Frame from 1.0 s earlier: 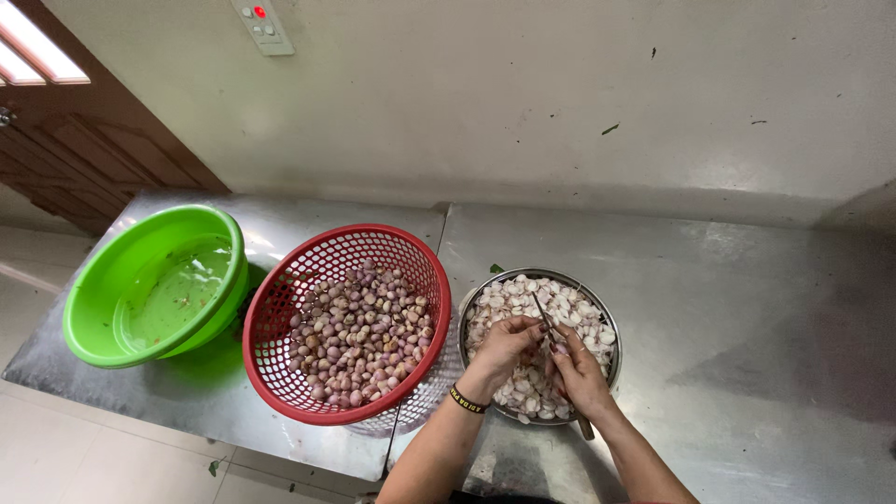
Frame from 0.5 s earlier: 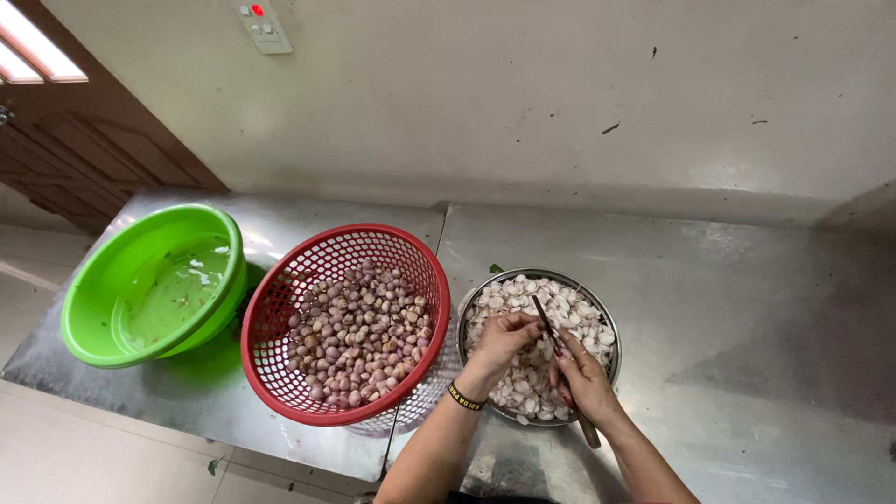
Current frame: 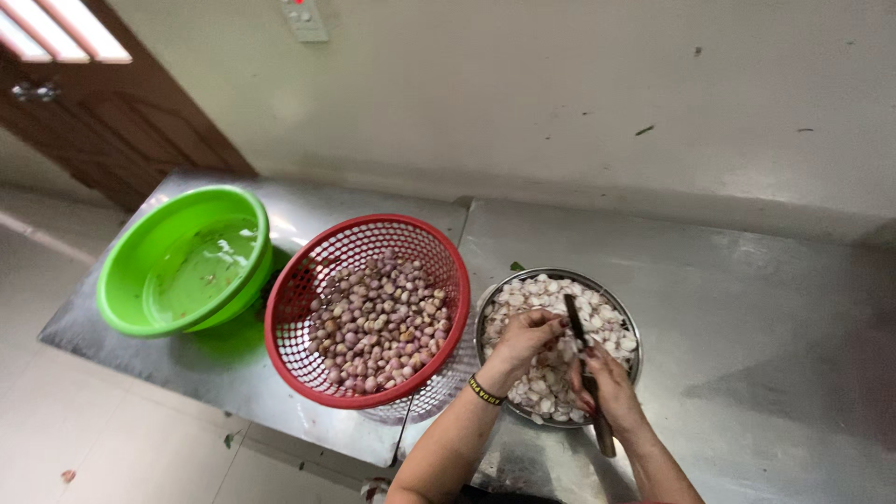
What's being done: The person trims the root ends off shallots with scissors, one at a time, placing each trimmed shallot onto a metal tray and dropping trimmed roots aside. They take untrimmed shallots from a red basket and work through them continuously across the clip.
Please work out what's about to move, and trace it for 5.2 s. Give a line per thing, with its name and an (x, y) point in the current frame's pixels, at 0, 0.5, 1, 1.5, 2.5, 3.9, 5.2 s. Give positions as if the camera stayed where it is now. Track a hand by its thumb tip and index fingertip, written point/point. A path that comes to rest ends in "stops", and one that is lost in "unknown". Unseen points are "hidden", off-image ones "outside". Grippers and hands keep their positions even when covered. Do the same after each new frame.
small peeled shallot: (563, 325) (582, 334) hidden hidden hidden hidden hidden
small peeled shallot: hidden hidden hidden hidden (557, 339) (553, 332) (547, 323)
left hand: (564, 318)/(566, 323) (584, 327)/(584, 335) (451, 270)/(446, 271) (452, 279)/(441, 271) (556, 339)/(564, 335) (555, 329)/(560, 331) (550, 319)/(552, 318)
right hand: (590, 358)/(576, 360) (592, 349)/(582, 335) (588, 338)/(580, 332) (589, 347)/(579, 337) (569, 364)/(575, 332) (565, 355)/(565, 325) (571, 354)/(564, 377)

